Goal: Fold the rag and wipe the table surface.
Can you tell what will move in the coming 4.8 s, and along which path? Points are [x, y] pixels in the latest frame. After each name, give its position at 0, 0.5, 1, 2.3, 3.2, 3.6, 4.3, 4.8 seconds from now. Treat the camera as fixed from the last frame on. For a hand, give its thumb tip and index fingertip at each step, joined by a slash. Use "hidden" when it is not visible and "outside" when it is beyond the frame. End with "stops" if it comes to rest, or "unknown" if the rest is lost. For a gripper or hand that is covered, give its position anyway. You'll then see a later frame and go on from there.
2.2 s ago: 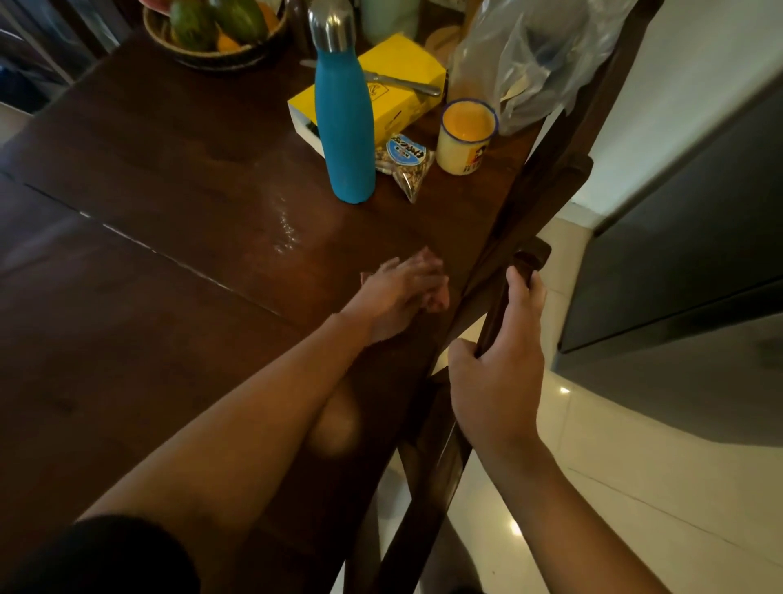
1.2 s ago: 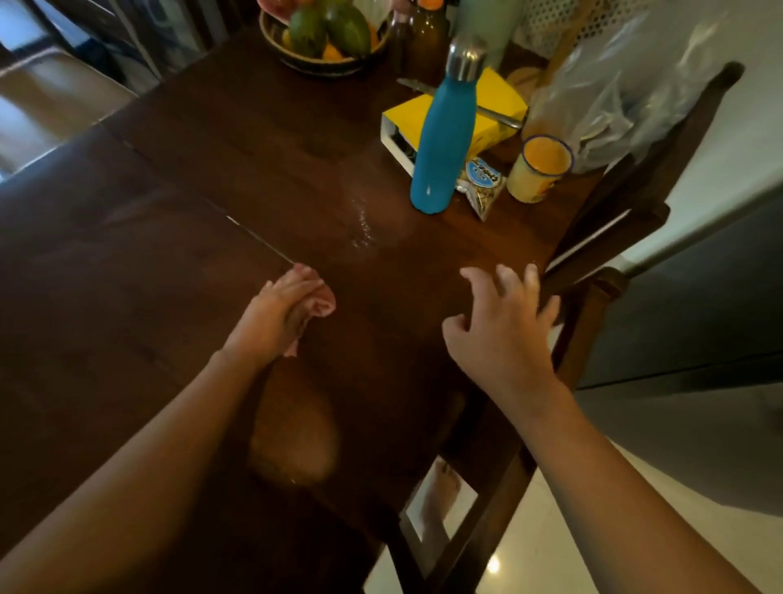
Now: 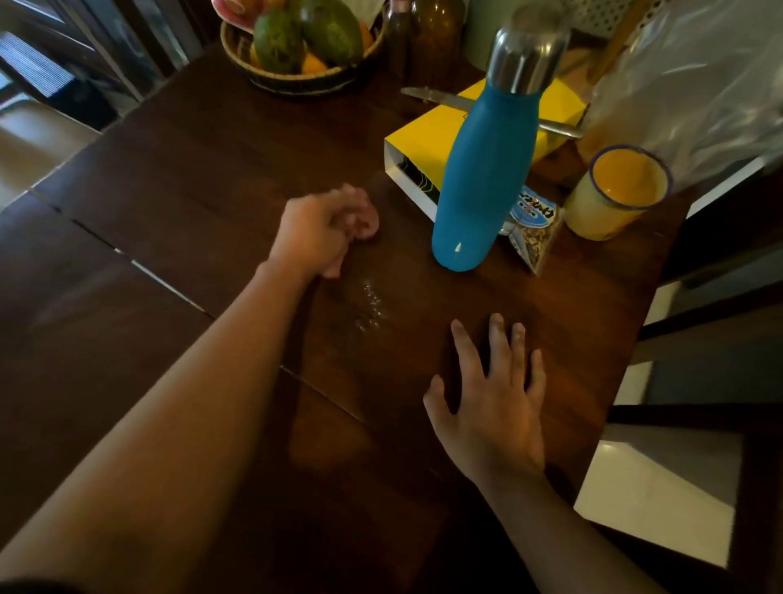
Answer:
red-orange rag: [360, 223] [346, 270] [340, 385] [367, 284] [407, 271] [404, 209] [398, 321] [381, 394]
left hand: [346, 217]/[363, 198] [332, 264]/[353, 263] [316, 389]/[350, 385] [352, 282]/[381, 267] [385, 268]/[424, 255] [383, 220]/[417, 185] [376, 326]/[424, 308] [366, 392]/[398, 401]
right hand: [434, 374]/[461, 319] [434, 376]/[460, 323] [437, 378]/[462, 326] [438, 375]/[462, 322] [439, 375]/[463, 320] [439, 375]/[463, 321] [458, 381]/[468, 321] [458, 383]/[472, 323]

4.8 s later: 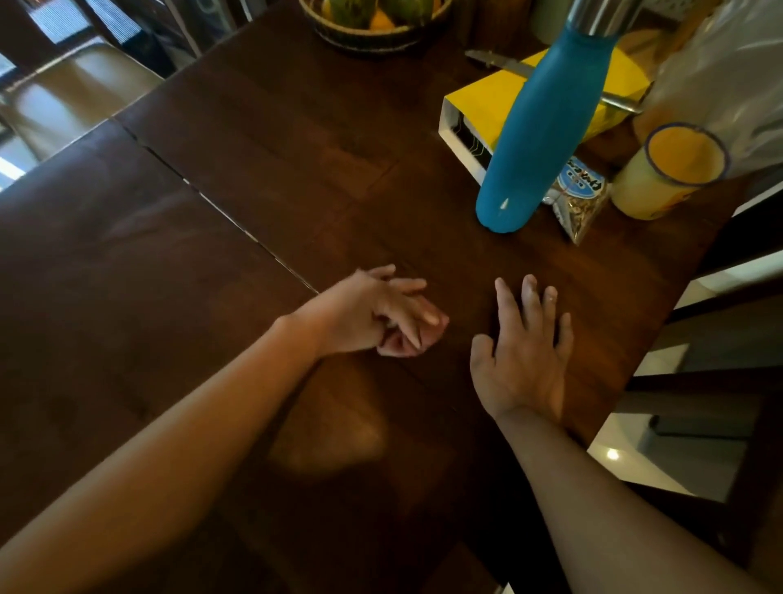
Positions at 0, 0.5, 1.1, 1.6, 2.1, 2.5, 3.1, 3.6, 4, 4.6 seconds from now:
red-orange rag: [414, 333] [391, 397] [172, 221] [252, 310] [384, 387] [375, 392] [217, 446] outside outside outside
left hand: [399, 331]/[429, 340] [368, 405]/[407, 407] [156, 233]/[170, 207] [231, 325]/[261, 296] [370, 410]/[412, 366] [363, 419]/[387, 370] [202, 481]/[225, 440] outside outside outside
right hand: [486, 335]/[507, 281] [472, 337]/[493, 282] [342, 361]/[359, 299] [377, 333]/[383, 286] [447, 410]/[445, 350] [464, 463]/[451, 392] [424, 494]/[434, 414] outside/[341, 528] outside outside

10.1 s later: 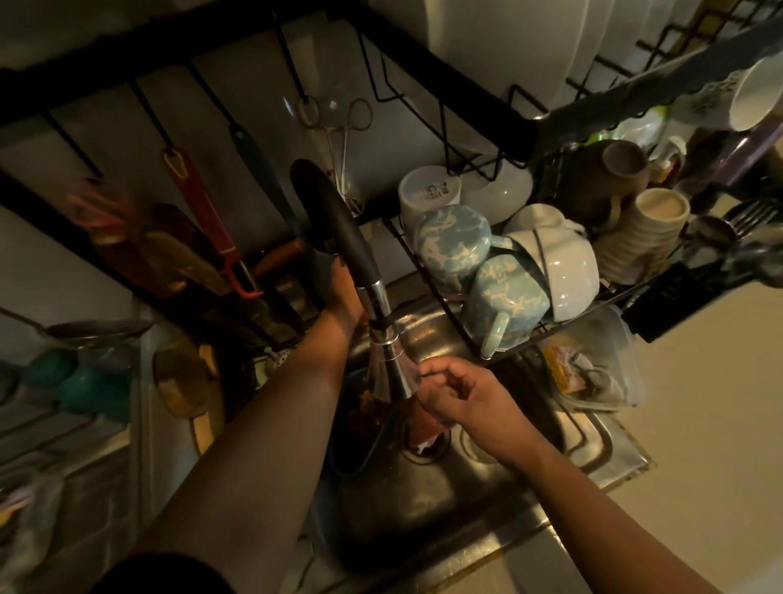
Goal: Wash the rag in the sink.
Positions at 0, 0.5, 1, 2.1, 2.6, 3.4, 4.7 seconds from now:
red-orange rag: [423, 424] [412, 423] [407, 425] [405, 447] [402, 444] [409, 434] [408, 416]
right hand: [421, 391]/[415, 378] [410, 392]/[405, 384] [404, 401]/[410, 399] [423, 432]/[422, 398] [411, 410]/[412, 391] [419, 401]/[406, 406] [406, 419]/[405, 399]

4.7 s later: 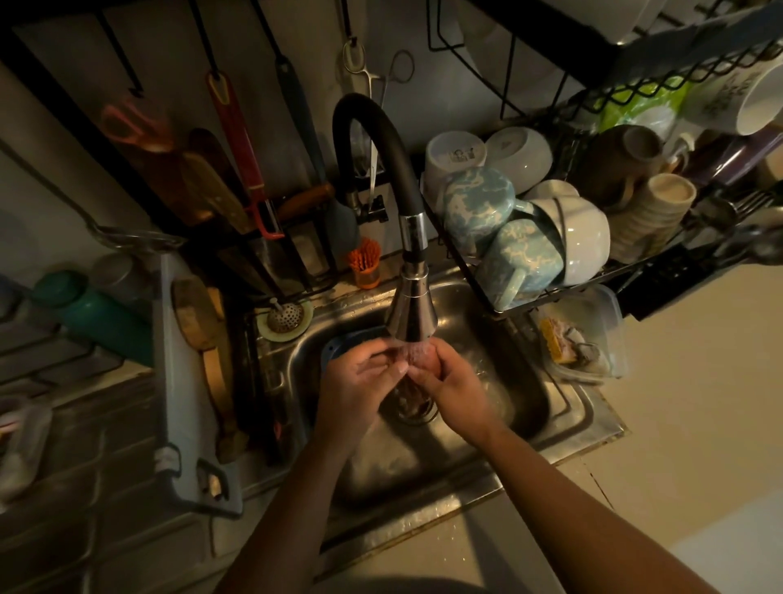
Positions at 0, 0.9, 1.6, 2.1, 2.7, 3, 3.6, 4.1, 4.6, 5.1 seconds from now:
red-orange rag: [416, 365] [410, 388] [404, 382] [410, 377] [416, 381] [409, 370] [412, 390] [415, 384] [417, 393] [416, 384]
left hand: [402, 364]/[400, 340] [399, 366]/[402, 365] [386, 364]/[386, 340] [402, 369]/[398, 358] [407, 362]/[401, 352] [387, 348]/[390, 341] [410, 378]/[405, 359] [399, 391]/[389, 348] [405, 384]/[403, 372] [411, 375]/[403, 362]
right hand: [412, 370]/[412, 352] [411, 380]/[405, 372] [405, 374]/[404, 372] [418, 372]/[415, 360] [424, 363]/[428, 365] [418, 365]/[404, 356] [418, 366]/[417, 366] [428, 389]/[422, 363] [421, 381]/[418, 361] [413, 384]/[413, 357]

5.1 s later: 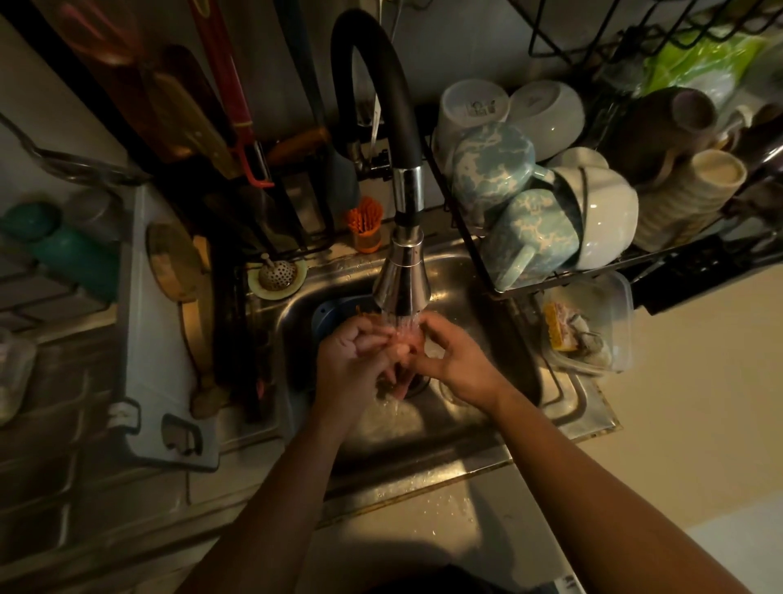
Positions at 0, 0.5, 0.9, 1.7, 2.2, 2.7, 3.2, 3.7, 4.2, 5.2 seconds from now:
red-orange rag: [403, 359] [407, 368] [399, 362] [402, 365] [401, 356] [407, 351] [407, 360] [406, 351] [395, 356] [395, 343]
left hand: [398, 348]/[391, 334] [395, 355]/[393, 340] [382, 338]/[385, 325] [386, 349]/[392, 337] [389, 336]/[393, 322] [399, 331]/[395, 309] [400, 347]/[397, 324] [395, 345]/[392, 329] [378, 341]/[383, 328] [384, 351]/[382, 327]
right hand: [400, 359]/[403, 330] [413, 337]/[411, 325] [399, 358]/[403, 350] [412, 350]/[406, 327] [413, 346]/[410, 327] [396, 356]/[410, 315] [405, 359]/[409, 319] [416, 348]/[419, 333] [397, 350]/[401, 351] [400, 334]/[398, 329]

